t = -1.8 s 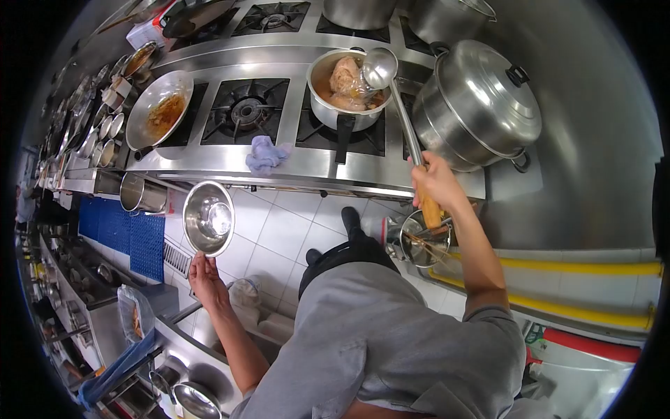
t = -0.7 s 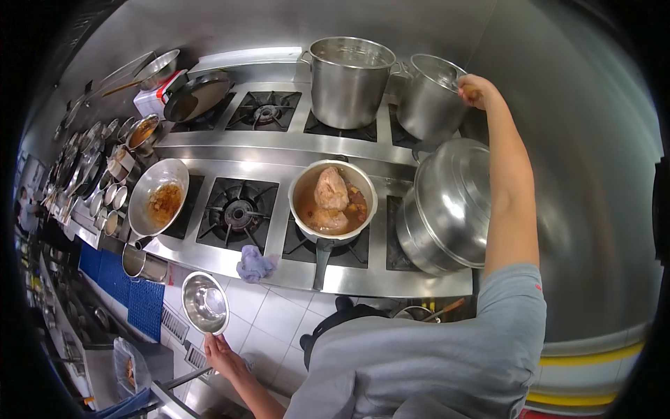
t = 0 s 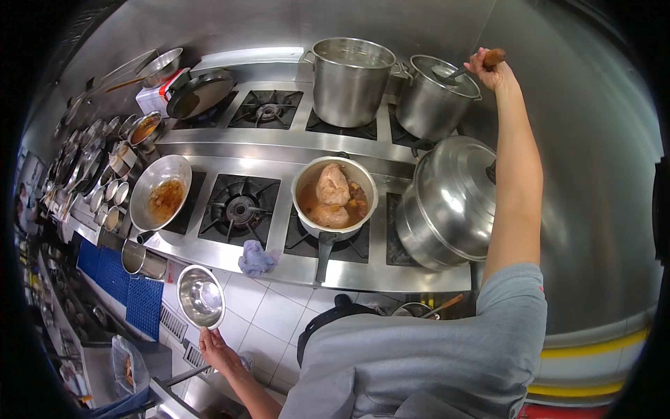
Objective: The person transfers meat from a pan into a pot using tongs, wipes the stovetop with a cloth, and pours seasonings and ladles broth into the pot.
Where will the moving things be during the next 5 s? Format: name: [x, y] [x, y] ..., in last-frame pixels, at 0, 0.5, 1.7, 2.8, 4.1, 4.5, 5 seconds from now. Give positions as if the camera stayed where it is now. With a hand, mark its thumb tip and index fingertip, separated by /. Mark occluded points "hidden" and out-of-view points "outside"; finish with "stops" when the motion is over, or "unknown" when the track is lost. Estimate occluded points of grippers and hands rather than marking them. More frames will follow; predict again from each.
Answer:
long steel ladle with wooden handle: [461, 71] [458, 72] [354, 261] [444, 80] [388, 197] [357, 270] [419, 318]
small empty steel bowl: [200, 296] [195, 303] [201, 361] [215, 338] [200, 338] [207, 361] [235, 358]
left hand: [202, 330]/[203, 328] [195, 337]/[196, 333] [200, 388]/[202, 386] [222, 368]/[225, 365] [199, 365]/[202, 366] [206, 385]/[208, 385] [231, 382]/[233, 380]
right hand: [481, 51]/[467, 63] [494, 61]/[467, 72] [363, 314]/[369, 298] [451, 72]/[450, 74] [431, 192]/[397, 203] [356, 308]/[363, 294] [410, 365]/[414, 362]

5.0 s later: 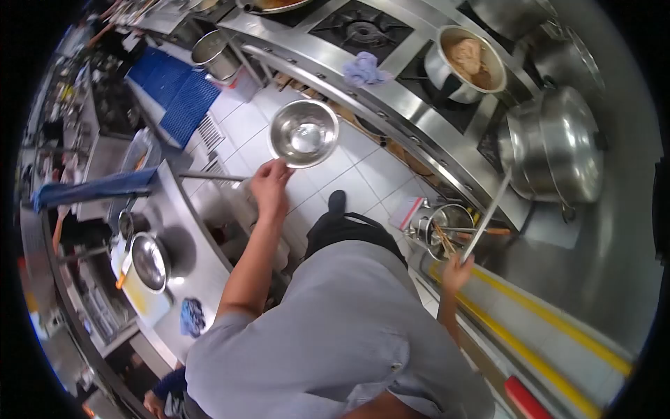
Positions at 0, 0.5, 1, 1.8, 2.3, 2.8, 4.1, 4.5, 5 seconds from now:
long steel ladle with wooden handle: [492, 207] [439, 273] hidden hidden hidden hidden hidden hidden hidden
small empty steel bowl: [304, 133] [332, 184] [234, 285] [269, 380] hidden hidden hidden hidden hidden
black-handled pot with meat: [465, 65] [465, 65] [465, 65] [465, 65] [465, 65] [467, 65] outside outside outside
left hand: [278, 160]/[279, 162] [313, 210]/[313, 210] [245, 306]/[247, 305] [279, 362]/[287, 366] [201, 246]/[208, 241] [416, 88]/[414, 97] outside outside outside
right hand: [457, 253]/[461, 252] [434, 302]/[438, 302] [422, 235]/[434, 237] [310, 213]/[312, 206] [430, 86]/[429, 96] [442, 94]/[443, 94] outside outside outside

